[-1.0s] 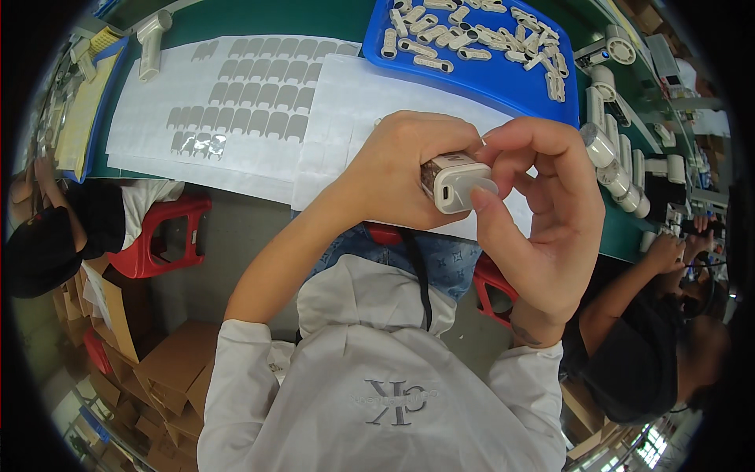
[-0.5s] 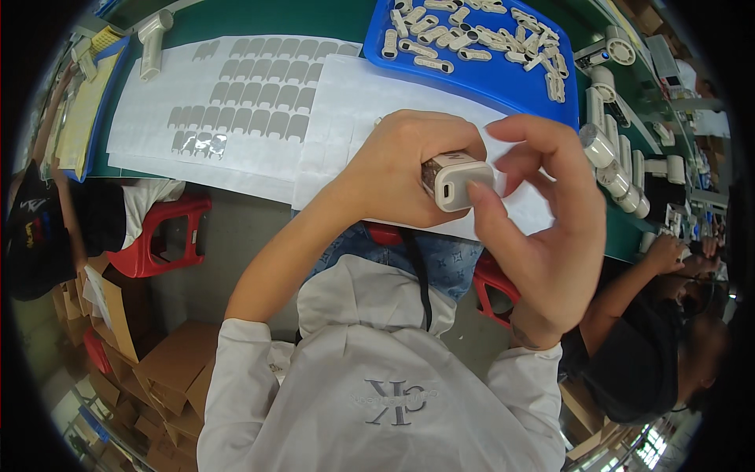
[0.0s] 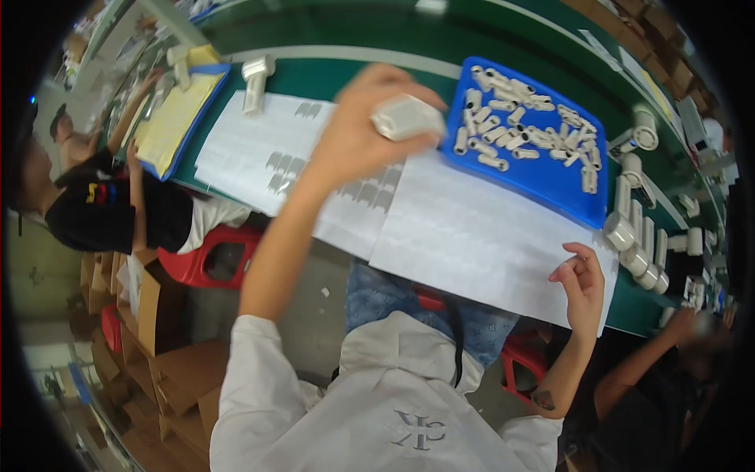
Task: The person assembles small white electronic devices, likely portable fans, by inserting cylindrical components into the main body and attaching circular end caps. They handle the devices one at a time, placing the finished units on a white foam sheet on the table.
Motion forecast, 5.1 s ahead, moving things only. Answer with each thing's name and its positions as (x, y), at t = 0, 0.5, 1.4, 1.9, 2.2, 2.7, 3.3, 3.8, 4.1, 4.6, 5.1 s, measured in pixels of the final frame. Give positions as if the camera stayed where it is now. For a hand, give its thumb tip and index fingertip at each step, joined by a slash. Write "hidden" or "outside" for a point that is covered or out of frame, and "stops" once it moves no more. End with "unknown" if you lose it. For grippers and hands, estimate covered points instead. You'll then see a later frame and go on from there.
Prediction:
white handheld fan: (407, 118) (298, 72) (304, 75) stops
white handheld fan: (621, 217) (625, 210) (485, 205) (486, 211) (486, 211) (480, 213) (472, 217) (483, 245) (482, 242) (470, 222) (492, 189)
small white oblong switch part: hidden hidden (521, 151) (516, 287) (508, 331) (490, 205) (485, 215) hidden hidden hidden (472, 206)
left hand: (425, 143)/(427, 108) (294, 102)/(312, 72) (457, 234)/(463, 176) (491, 329)/(508, 261) (485, 332)/(507, 317) (476, 225)/(488, 197) (468, 221)/(482, 200) (467, 244)/(476, 224) (471, 247)/(474, 225) (452, 238)/(464, 195) (476, 218)/(478, 160)
right hand: (559, 267)/(562, 247) (614, 239)/(626, 213) (524, 160)/(525, 147) (531, 303)/(538, 285) (515, 341)/(514, 315) (502, 218)/(503, 203) (498, 225)/(499, 215) (481, 257)/(486, 220) (478, 254)/(487, 220) (566, 255)/(573, 235) (615, 264)/(615, 253)

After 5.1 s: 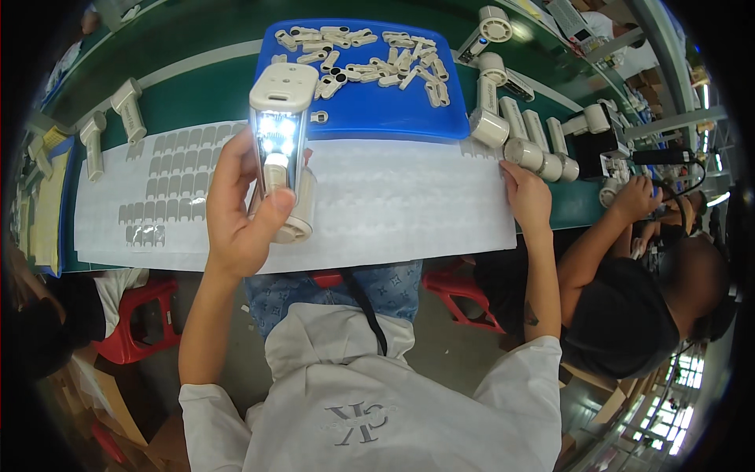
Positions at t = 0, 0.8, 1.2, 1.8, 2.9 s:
white handheld fan: (283, 147) (231, 173) (293, 190) (321, 208) (321, 211)
gray end sticker: hidden hidden (420, 204) (340, 213) (336, 218)
left hand: (281, 186)/(269, 123) (262, 171)/(253, 140) (328, 186)/(323, 169) (369, 215)/(349, 191) (367, 212)/(352, 189)
right hand: (508, 172)/(504, 161) (524, 186)/(530, 179) (427, 209)/(444, 175) (348, 218)/(357, 156) (344, 223)/(345, 158)

